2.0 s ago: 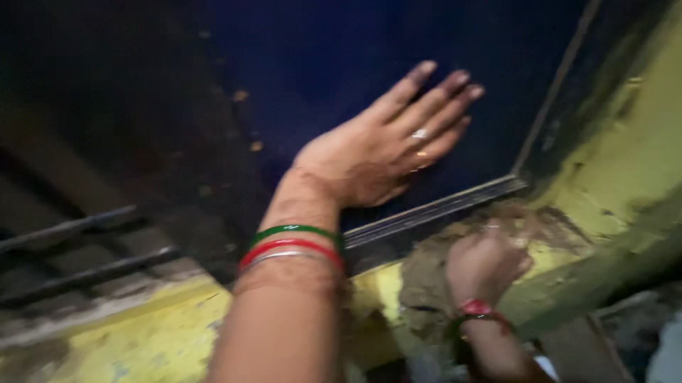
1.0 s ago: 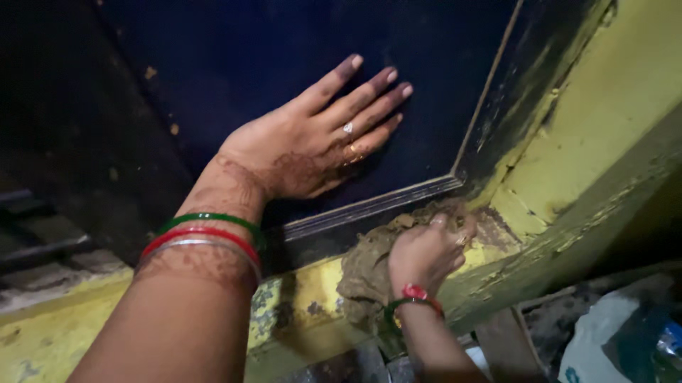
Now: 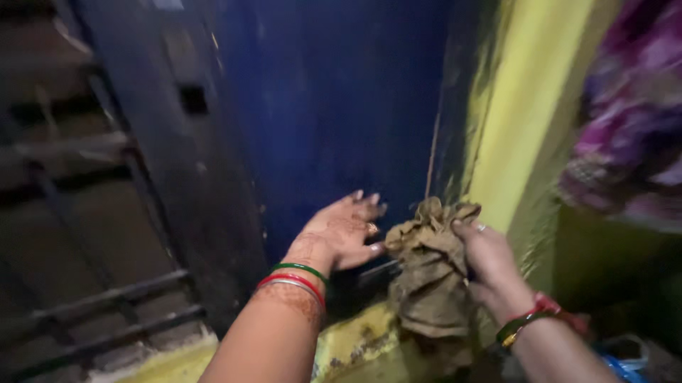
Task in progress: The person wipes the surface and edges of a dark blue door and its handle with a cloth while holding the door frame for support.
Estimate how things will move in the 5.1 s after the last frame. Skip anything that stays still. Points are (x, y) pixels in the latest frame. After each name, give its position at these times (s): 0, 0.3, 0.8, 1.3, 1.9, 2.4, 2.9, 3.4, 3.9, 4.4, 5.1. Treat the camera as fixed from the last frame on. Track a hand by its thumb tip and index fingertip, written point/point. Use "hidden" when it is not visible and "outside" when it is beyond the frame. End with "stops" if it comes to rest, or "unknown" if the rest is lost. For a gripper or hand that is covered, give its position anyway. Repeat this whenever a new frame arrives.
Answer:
khaki cleaning cloth: (430, 266) (424, 229) (323, 209) (163, 91) outside outside outside outside outside outside outside
left hand: (386, 252)/(376, 230) (410, 259)/(396, 238) (297, 96)/(284, 123) outside outside outside outside outside outside outside outside
right hand: (456, 222)/(444, 225) (451, 179)/(426, 185) (450, 67)/(482, 42) outside outside outside outside outside outside outside outside

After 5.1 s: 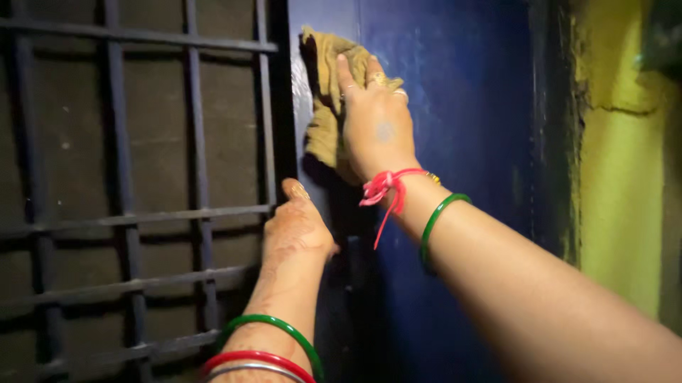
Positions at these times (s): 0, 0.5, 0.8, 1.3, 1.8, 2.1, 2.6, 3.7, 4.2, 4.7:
khaki cleaning cloth: (332, 94) (336, 190) (336, 68) (348, 207) (321, 170) (322, 173) (328, 173) (371, 228) (336, 203) (370, 252)
left hand: (325, 242)/(292, 198) (312, 219)/(293, 205) (335, 248)/(283, 196) (307, 221)/(286, 196) (316, 219)/(284, 194) (313, 225)/(279, 201) (316, 205)/(282, 183) (318, 233)/(287, 211) (313, 237)/(292, 219) (306, 233)/(287, 221)
right hand: (364, 114)/(342, 62) (376, 198)/(341, 147) (347, 76)/(332, 37) (380, 229)/(349, 171) (346, 184)/(323, 147) (344, 194)/(323, 153) (352, 184)/(334, 135) (395, 263)/(377, 241) (360, 232)/(340, 188) (380, 274)/(378, 231)

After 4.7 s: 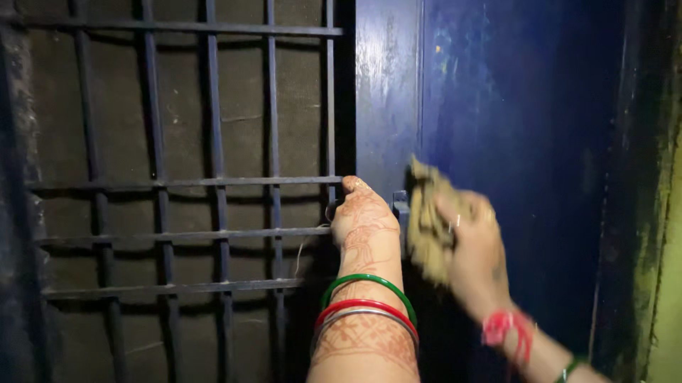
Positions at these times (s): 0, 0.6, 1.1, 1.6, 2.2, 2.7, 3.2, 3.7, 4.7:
khaki cleaning cloth: (429, 218) (439, 202) (435, 251) (433, 248) (427, 204) (424, 281) (351, 168) (385, 152) (394, 170)
left hand: (369, 199)/(352, 187) (366, 203)/(342, 183) (379, 195)/(354, 179) (381, 201)/(350, 177) (376, 208)/(347, 181) (393, 247)/(359, 274) (311, 146)/(300, 140) (387, 146)/(365, 119) (387, 176)/(360, 142)
right hand: (438, 240)/(439, 200) (436, 214)/(447, 198) (432, 273)/(442, 243) (449, 269)/(443, 236) (438, 234)/(436, 200) (444, 281)/(448, 241) (472, 185)/(459, 170) (418, 169)/(435, 145) (426, 171)/(436, 158)

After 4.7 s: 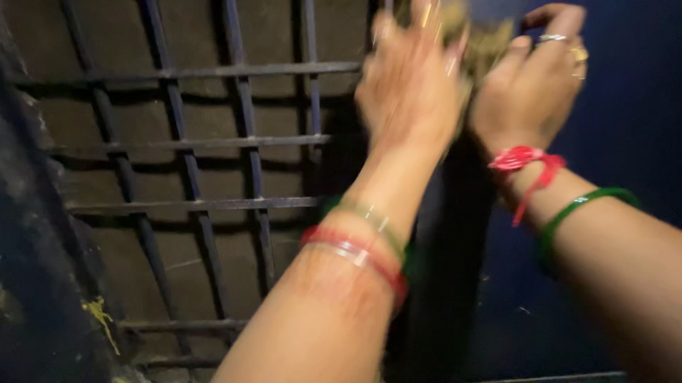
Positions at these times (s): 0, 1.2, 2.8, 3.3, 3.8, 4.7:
khaki cleaning cloth: (469, 45) (443, 37) hidden hidden (437, 69) (429, 73)
left hand: (457, 54)/(424, 2) (471, 37)/outside unknown

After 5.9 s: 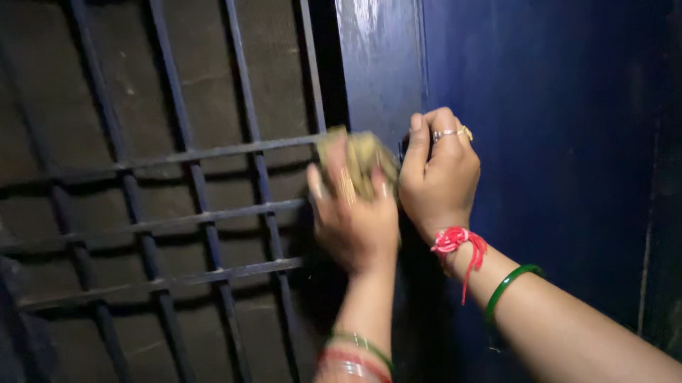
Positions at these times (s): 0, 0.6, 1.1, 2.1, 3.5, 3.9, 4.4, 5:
khaki cleaning cloth: (360, 162) (351, 171) (350, 170) (356, 187) (664, 290) (630, 271) (572, 256) (464, 308)
left hand: (378, 169)/(335, 138) (371, 180)/(327, 152) (366, 172)/(329, 155) (370, 187)/(334, 167) (540, 167)/(472, 153) (441, 205)/(427, 162) (438, 190)/(432, 164) (426, 221)/(436, 181)
right hand: (419, 117)/(420, 135) (415, 120)/(415, 135) (417, 120)/(416, 136) (411, 120)/(415, 129) outside/(660, 236) outside/(617, 224) (605, 240)/(605, 212) (469, 360)/(461, 298)

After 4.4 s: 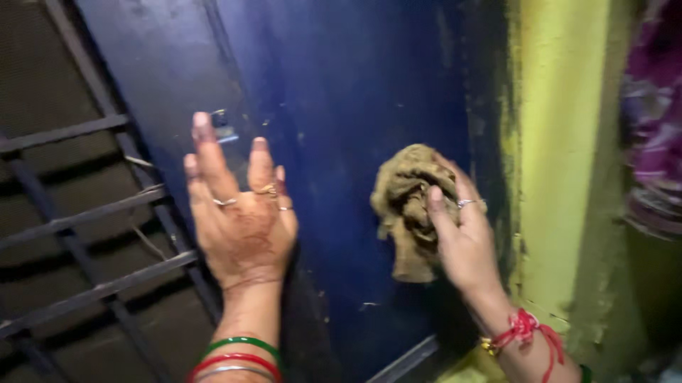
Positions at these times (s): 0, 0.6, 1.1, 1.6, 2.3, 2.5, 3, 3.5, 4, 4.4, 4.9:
khaki cleaning cloth: (411, 207) (333, 280) (342, 281) (312, 219) (347, 317) (342, 289) (349, 317) (340, 297) (422, 284) (415, 288) (404, 306)
left hand: (275, 167)/(258, 138) (265, 204)/(262, 157) (256, 203)/(243, 167) (252, 203)/(201, 166) (264, 196)/(208, 172) (268, 193)/(203, 169) (273, 190)/(231, 175) (285, 191)/(207, 171) (314, 295)/(316, 263) (317, 293)/(314, 269) (318, 293)/(316, 272)
right hand: (432, 188)/(432, 161) (346, 326)/(325, 272) (357, 308)/(322, 263) (328, 248)/(288, 205) (346, 329)/(323, 300) (349, 317)/(326, 294) (362, 356)/(328, 324) (357, 335)/(321, 295) (411, 284)/(437, 276) (405, 314)/(418, 275) (411, 327)/(408, 284)

